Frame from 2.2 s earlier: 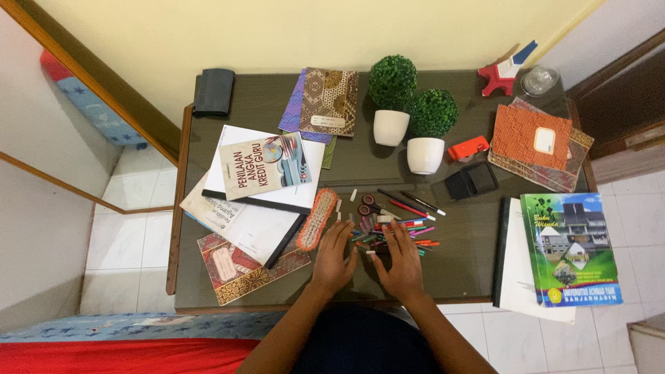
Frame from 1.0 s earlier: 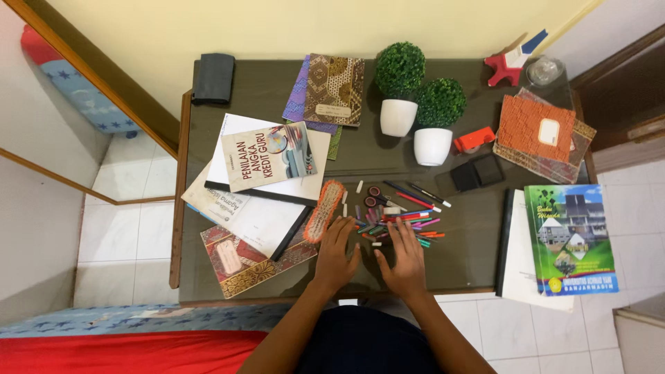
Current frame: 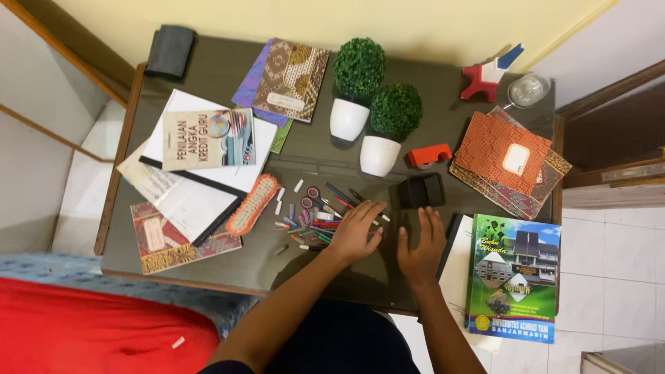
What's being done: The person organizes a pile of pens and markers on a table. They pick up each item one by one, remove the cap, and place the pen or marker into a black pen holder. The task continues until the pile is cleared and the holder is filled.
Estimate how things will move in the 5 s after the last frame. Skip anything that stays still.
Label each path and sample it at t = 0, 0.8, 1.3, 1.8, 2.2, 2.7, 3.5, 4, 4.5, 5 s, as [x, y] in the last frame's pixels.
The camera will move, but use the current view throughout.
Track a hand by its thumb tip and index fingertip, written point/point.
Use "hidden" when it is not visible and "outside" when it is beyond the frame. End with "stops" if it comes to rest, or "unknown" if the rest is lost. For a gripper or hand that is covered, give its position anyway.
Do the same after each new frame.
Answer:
black pen holder: [422, 191] [420, 199] [390, 205] [307, 187] [281, 171] [285, 156] stops
left hand: [380, 232]/[382, 204] [402, 231]/[409, 201] [373, 237]/[377, 207] [281, 219]/[282, 196] [258, 199]/[257, 177] [260, 181]/[262, 161] [263, 236]/[266, 223] [276, 257]/[279, 245] [280, 260]/[281, 240] [268, 253]/[271, 238]
right hand: [403, 228]/[422, 209] [418, 221]/[425, 210] [393, 229]/[396, 224] [305, 215]/[306, 203] [277, 194]/[279, 180] [281, 177]/[281, 162] [301, 232]/[301, 221] [306, 257]/[308, 247] [301, 257]/[302, 250] [323, 241]/[321, 232]

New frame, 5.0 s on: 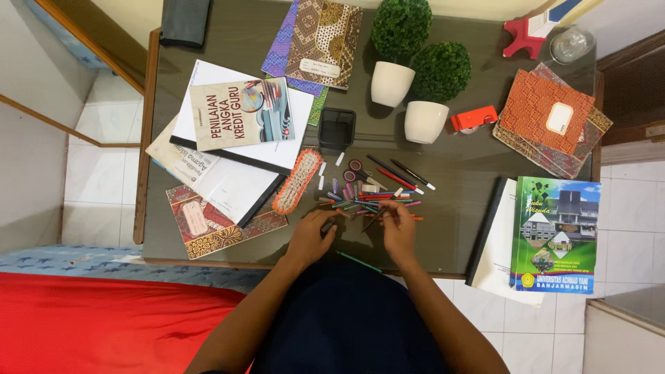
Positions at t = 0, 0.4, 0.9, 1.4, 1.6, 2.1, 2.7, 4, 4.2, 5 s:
black marker: [374, 219] [374, 210] [366, 208] [365, 208] [363, 211] [361, 215] [364, 221] [359, 228] [359, 226] [358, 220]
white marker cap: [321, 183] [321, 183] [321, 183] [321, 186] [321, 190] [330, 196] [333, 206] [339, 227] [338, 226] [345, 216]
left hand: [334, 228]/[336, 213] [324, 221]/[326, 207] [323, 209]/[323, 196] [324, 199]/[325, 186] [326, 197]/[325, 192] [328, 201]/[328, 189] [333, 208]/[332, 203] [340, 231]/[344, 223] [341, 228]/[343, 223] [353, 220]/[353, 215]
right hand: [384, 213]/[381, 204] [376, 216]/[379, 207] [364, 216]/[367, 211] [363, 213]/[366, 207] [362, 215]/[365, 208] [360, 223]/[363, 214] [366, 229]/[367, 218] [377, 233]/[367, 222] [374, 230]/[365, 223] [357, 225]/[352, 213]

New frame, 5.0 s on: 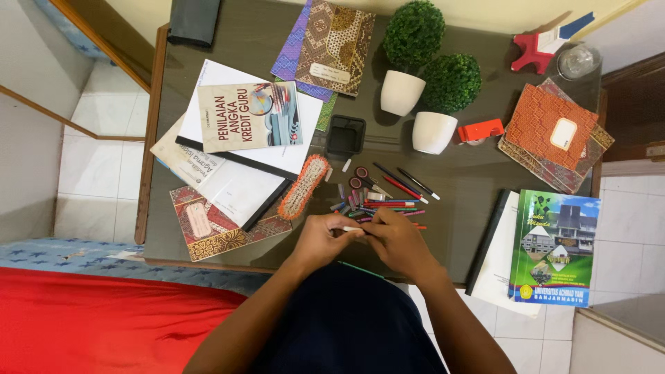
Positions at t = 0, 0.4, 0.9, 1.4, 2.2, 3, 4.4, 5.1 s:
black marker: [365, 233] [379, 216] [383, 172] [361, 134] [355, 132] stops
white marker cap: [351, 229] [363, 205] [393, 150] [372, 122] [364, 118] stops
black marker: [418, 183] [418, 183] [418, 183] [418, 183] [418, 183] [418, 183] [412, 184] [385, 222]
left hand: [361, 234]/[360, 228] [365, 217]/[363, 198] [347, 179]/[342, 160] [342, 157]/[338, 119] [340, 154]/[336, 118] [335, 190]/[337, 178] [341, 226]/[343, 212] [334, 206]/[334, 185]
right hand: [365, 239]/[361, 228] [370, 218]/[367, 200] [391, 153]/[396, 132] [374, 115]/[377, 109] [362, 114]/[365, 105] [383, 174]/[387, 163] [417, 190]/[416, 179] [386, 227]/[384, 216]

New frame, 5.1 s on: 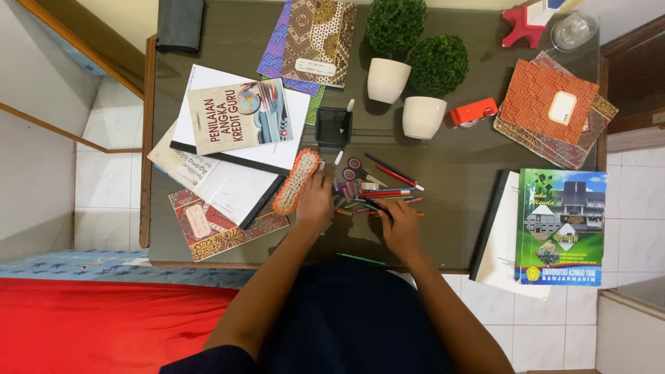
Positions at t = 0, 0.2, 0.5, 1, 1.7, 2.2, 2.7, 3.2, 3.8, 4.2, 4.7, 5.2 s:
black marker: [378, 207] [375, 206] [373, 206] [371, 203] [365, 204] [359, 213] [362, 224] [362, 229] [362, 217] [360, 192] [352, 150] [337, 119]
white marker cap: [322, 165] [321, 166] [324, 173] [328, 185] [336, 207] [339, 213] [342, 223] [344, 227] [343, 213] [345, 187] [357, 135] [348, 109]
left hand: [330, 196]/[328, 175] [325, 197]/[324, 163] [326, 195]/[328, 172] [323, 195]/[324, 187] [337, 212]/[340, 202] [342, 219]/[343, 208] [340, 230]/[341, 215] [340, 230]/[341, 224] [346, 218]/[345, 207] [347, 189]/[343, 176] [337, 134]/[332, 114] [335, 115]/[334, 104]
right hand: [380, 212]/[377, 201] [379, 212]/[375, 200] [378, 210]/[375, 199] [376, 210]/[372, 200] [374, 217]/[367, 207] [369, 219]/[360, 210] [381, 231]/[366, 222] [382, 235]/[363, 225] [360, 224]/[356, 208] [347, 191]/[350, 179] [352, 140]/[354, 123] [342, 108]/[345, 91]

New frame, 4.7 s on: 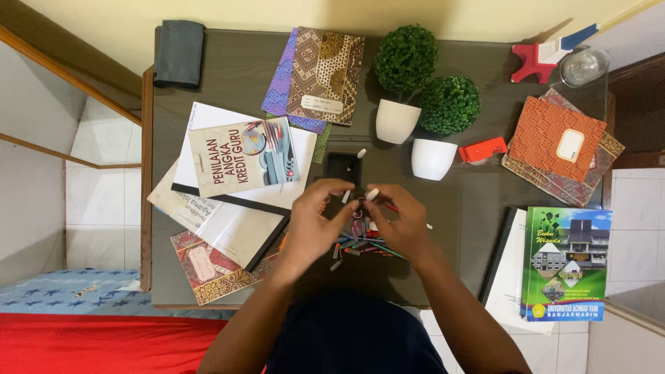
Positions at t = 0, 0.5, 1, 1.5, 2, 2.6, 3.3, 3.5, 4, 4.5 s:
black marker: [365, 203] [349, 167] stops
white marker cap: [372, 193] [361, 161] [352, 156] [351, 151] [353, 150] stops
red marker: [395, 209] [395, 209] [395, 209] [395, 209] [395, 209] [395, 209] [395, 209] [395, 209] [406, 220] [407, 221]
left hand: [355, 204]/[350, 184] [348, 169]/[348, 158] [347, 161]/[345, 151] [348, 161]/[345, 152] [349, 160]/[343, 153] [347, 160]/[343, 152] [351, 223]/[351, 215] [347, 241]/[349, 234] [351, 263]/[352, 255] [342, 267]/[342, 257]
right hand: [368, 204]/[371, 187] [357, 165]/[360, 149] [361, 155]/[360, 138] [359, 151]/[358, 140] [360, 151]/[357, 140] [363, 151]/[363, 138] [399, 208]/[397, 199] [410, 228]/[408, 220] [424, 236]/[425, 227] [427, 236]/[428, 229]

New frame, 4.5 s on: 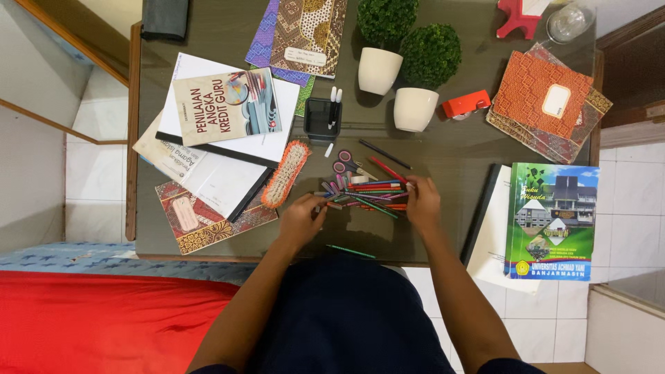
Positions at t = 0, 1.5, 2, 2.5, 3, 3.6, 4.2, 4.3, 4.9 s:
red marker: [391, 172] [358, 183] [361, 193] [352, 199] [351, 217] [354, 223] [354, 222] [354, 221] [338, 177]
white marker cap: [328, 150] [332, 172] [323, 180] [322, 192] [326, 208] [325, 221] [325, 217] [325, 215] [329, 171]
left hand: [325, 211]/[325, 202] [332, 178]/[335, 170] [318, 183]/[318, 177] [318, 195]/[316, 188] [326, 211]/[328, 205] [328, 227]/[328, 218] [330, 224]/[329, 216] [329, 222]/[329, 213] [331, 181]/[326, 148]
right hand: [410, 185]/[410, 177] [370, 204]/[367, 200] [379, 203]/[380, 196] [372, 206]/[369, 199] [362, 228]/[358, 220] [365, 227]/[361, 220] [361, 227]/[356, 217] [359, 226]/[355, 215] [331, 179]/[333, 157]

